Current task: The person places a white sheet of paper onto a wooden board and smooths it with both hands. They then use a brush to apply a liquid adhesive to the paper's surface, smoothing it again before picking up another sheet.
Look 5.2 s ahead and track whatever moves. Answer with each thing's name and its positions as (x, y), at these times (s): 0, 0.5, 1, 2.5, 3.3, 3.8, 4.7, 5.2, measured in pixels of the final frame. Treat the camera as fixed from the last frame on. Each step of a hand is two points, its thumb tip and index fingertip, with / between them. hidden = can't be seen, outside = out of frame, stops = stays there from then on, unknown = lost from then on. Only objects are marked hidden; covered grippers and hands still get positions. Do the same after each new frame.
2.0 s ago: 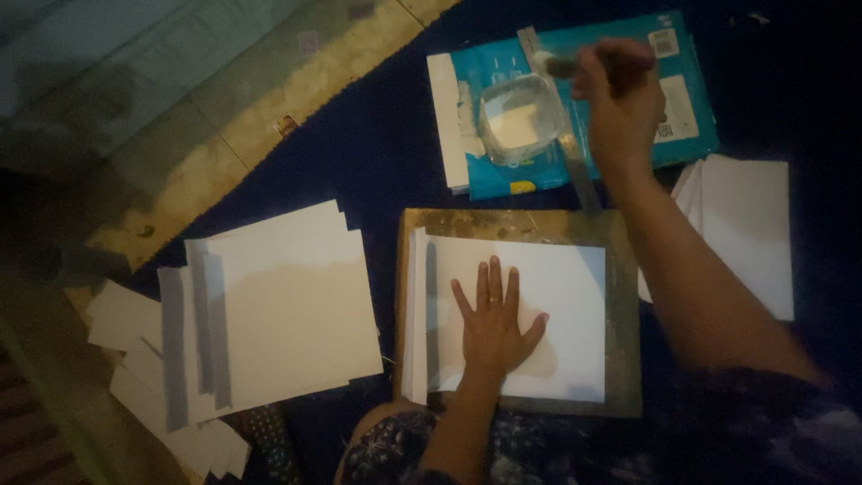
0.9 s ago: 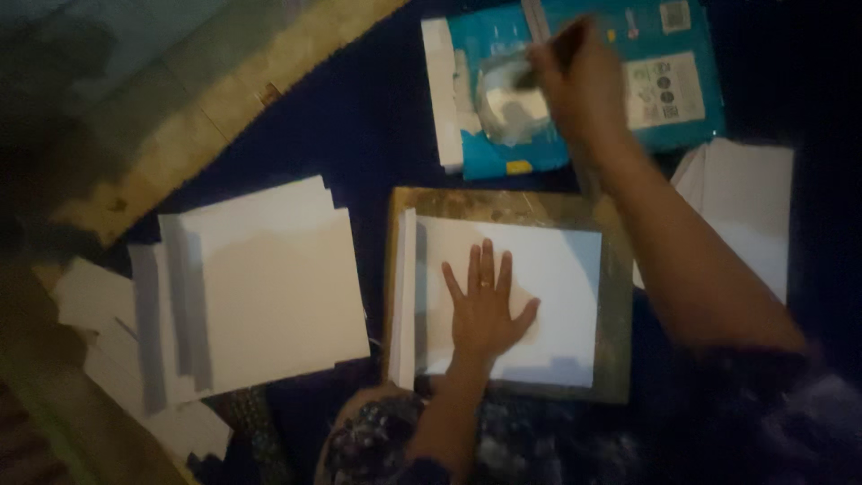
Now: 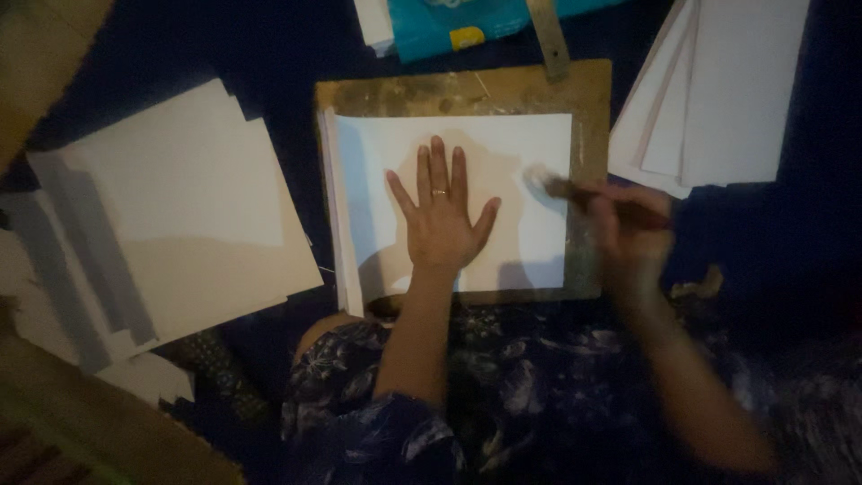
brown-handled glue brush: (593, 198) (564, 168) (583, 210) (577, 164) (553, 144) (542, 191) (535, 277) (559, 232)
left hand: (495, 199)/(455, 147) (496, 202)/(454, 151) (495, 202)/(454, 152) (494, 204)/(454, 152) (485, 201)/(450, 154) (478, 197)/(447, 152) (473, 197)/(446, 155) (474, 187)/(443, 144)
right hand: (593, 204)/(594, 200) (570, 181)/(570, 175) (583, 182)/(587, 178) (569, 156)/(573, 151) (547, 162)/(552, 153) (537, 200)/(542, 191) (562, 251)/(535, 260) (587, 240)/(576, 240)

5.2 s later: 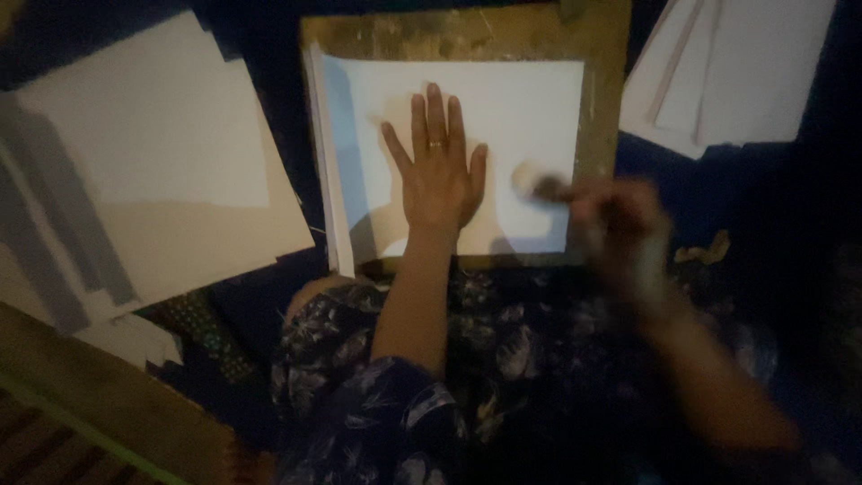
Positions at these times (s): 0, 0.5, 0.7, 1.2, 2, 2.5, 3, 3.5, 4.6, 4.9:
brown-handled glue brush: (572, 197) outside outside outside (591, 244) (605, 193) (601, 201) (603, 251) (616, 259) outside

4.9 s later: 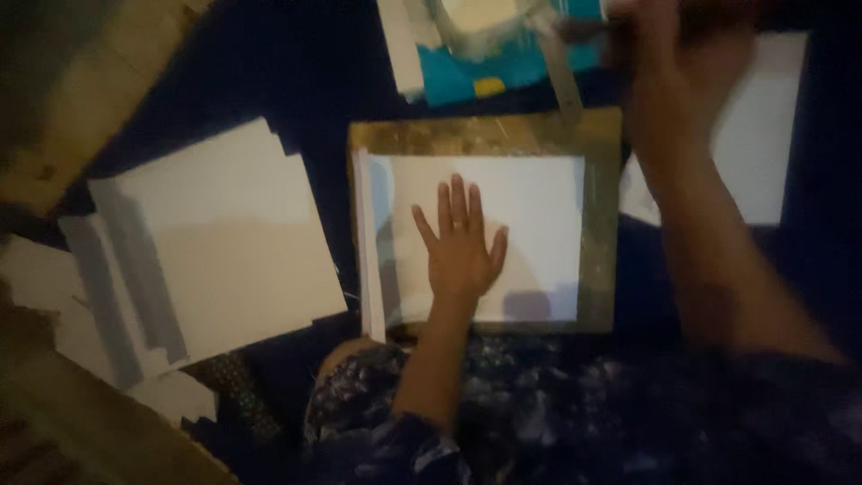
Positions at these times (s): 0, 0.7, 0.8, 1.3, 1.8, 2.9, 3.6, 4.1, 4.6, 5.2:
brown-handled glue brush: (626, 27) outside outside outside outside (589, 280) (581, 295) (556, 297) (548, 341) (568, 311)
right hand: (651, 32)/(630, 40) outside outside outside outside (581, 291)/(596, 284) (569, 292)/(582, 286) (569, 306)/(564, 299) (549, 339)/(551, 329) (561, 326)/(568, 313)

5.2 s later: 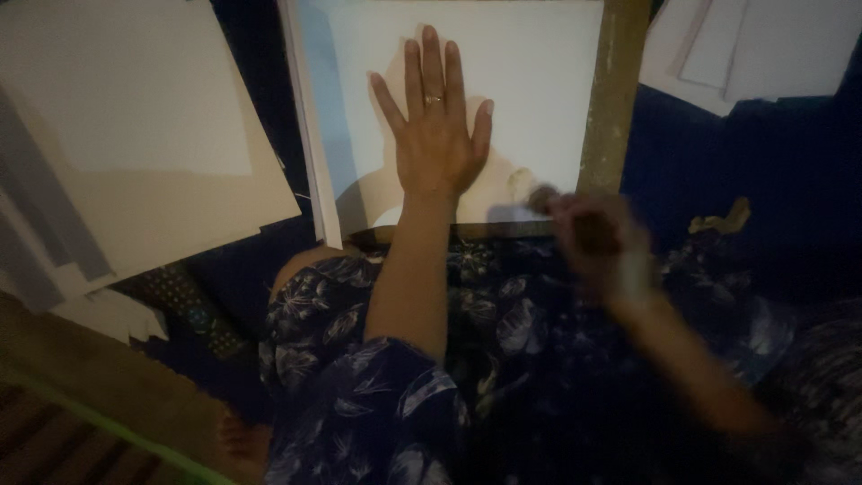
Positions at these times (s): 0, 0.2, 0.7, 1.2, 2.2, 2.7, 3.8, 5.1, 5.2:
brown-handled glue brush: (566, 213) (587, 230) (583, 218) (609, 238) (550, 236) (568, 213) (603, 72) outside outside
left hand: (487, 104)/(446, 44) (487, 102)/(447, 41) (486, 102)/(447, 41) (485, 101)/(445, 40) (483, 102)/(444, 39) (481, 102)/(442, 38) (487, 97)/(446, 32) (477, 91)/(436, 27) (476, 92)/(433, 29)
right hand: (556, 230)/(566, 215) (591, 218)/(596, 212) (582, 228)/(585, 225) (601, 234)/(610, 229) (543, 248)/(543, 234) (558, 214)/(566, 200) (606, 53)/(620, 53) (591, 173)/(609, 164) (590, 165)/(607, 160)

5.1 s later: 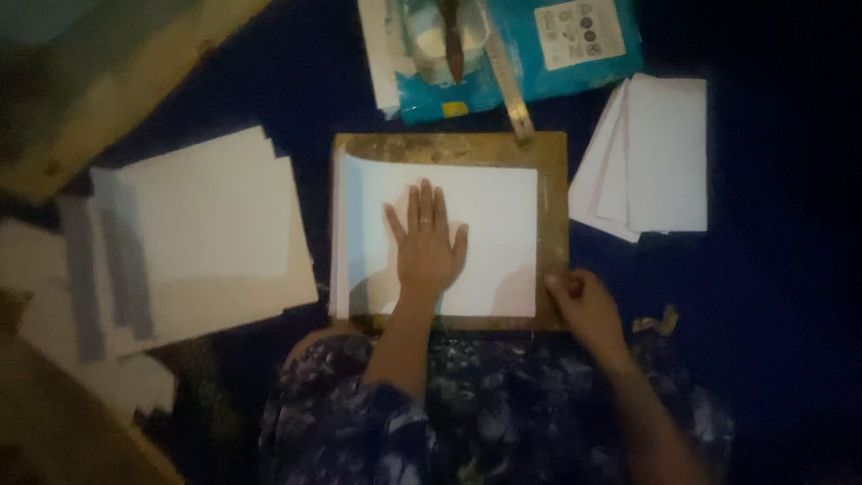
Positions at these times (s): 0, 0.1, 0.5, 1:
wooden board: (451, 232) (450, 237) (460, 245) (425, 236)
white paper sheets with folded edge: (435, 240) (435, 244) (437, 251) (401, 246)
left hand: (463, 227)/(435, 190) (462, 228)/(434, 191) (460, 233)/(434, 196) (422, 228)/(389, 188)
right hand: (555, 287)/(571, 283) (553, 281)/(569, 280) (559, 278)/(543, 277) (522, 276)/(506, 274)

